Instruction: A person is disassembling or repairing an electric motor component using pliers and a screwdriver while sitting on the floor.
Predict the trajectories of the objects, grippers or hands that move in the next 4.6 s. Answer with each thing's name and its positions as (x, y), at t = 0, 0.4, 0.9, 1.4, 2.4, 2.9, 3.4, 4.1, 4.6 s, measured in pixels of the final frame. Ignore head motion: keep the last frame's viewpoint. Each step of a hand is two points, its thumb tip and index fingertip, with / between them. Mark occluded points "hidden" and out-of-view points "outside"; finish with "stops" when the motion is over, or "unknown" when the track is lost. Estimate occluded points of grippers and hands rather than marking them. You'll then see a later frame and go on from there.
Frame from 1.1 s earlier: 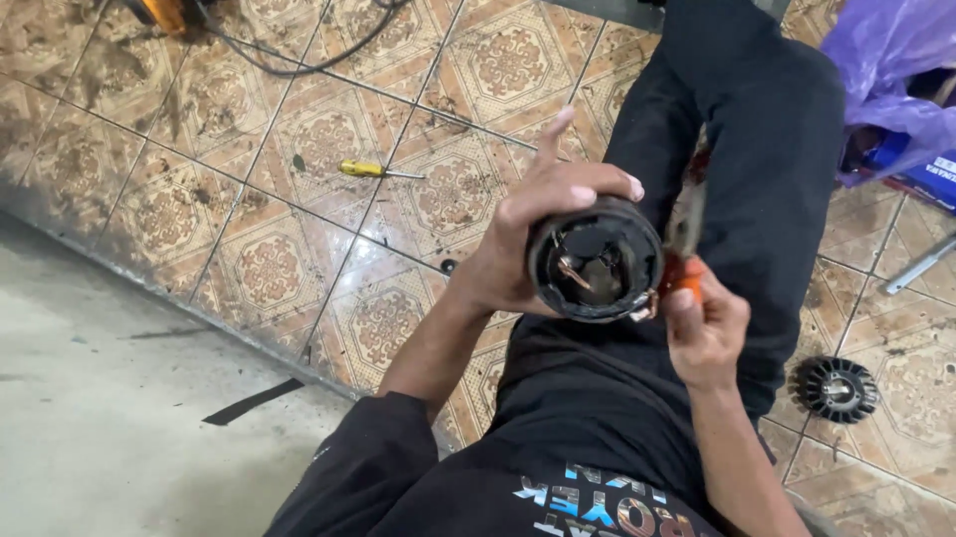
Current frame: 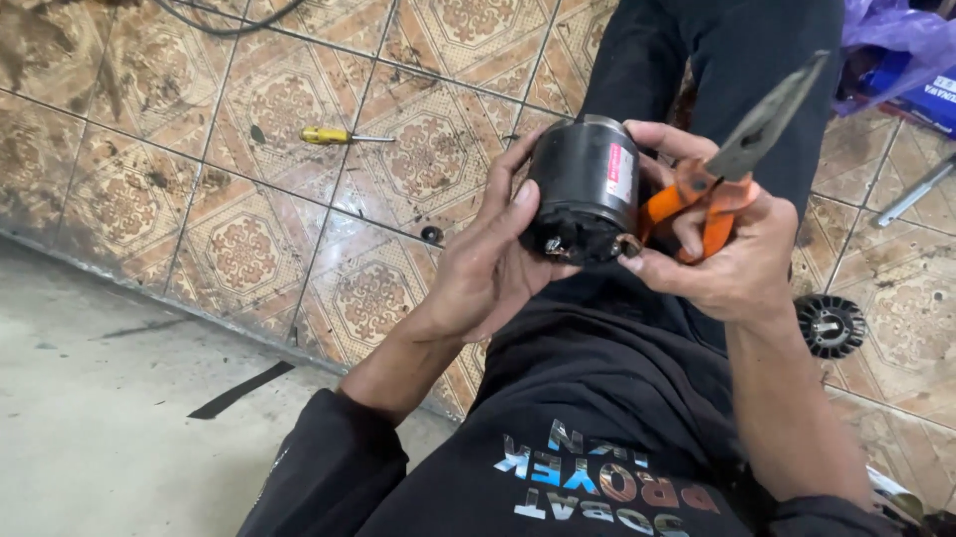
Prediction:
black cylindrical motor housing: (584, 191) (587, 202) (570, 199) (553, 176) (563, 171) (555, 167) (547, 165) (530, 136) (505, 138)
orange-handled needle-nose pliers: (720, 179) (747, 179) (853, 213) (723, 317) (643, 284) (606, 297) (609, 264) (582, 224) (570, 232)
left hand: (531, 188)/(548, 128) (551, 197)/(562, 156) (552, 193)/(571, 163) (532, 158)/(580, 134) (555, 162)/(575, 123) (539, 156)/(566, 116) (540, 169)/(557, 109) (494, 109)/(550, 94) (475, 116)/(531, 99)
right hand: (626, 248)/(666, 240) (656, 266)/(684, 226) (787, 220)/(819, 226) (764, 338)/(693, 321) (652, 305)/(635, 287) (603, 319)/(621, 309) (632, 279)/(580, 280) (589, 248)/(573, 241) (593, 239)/(556, 239)

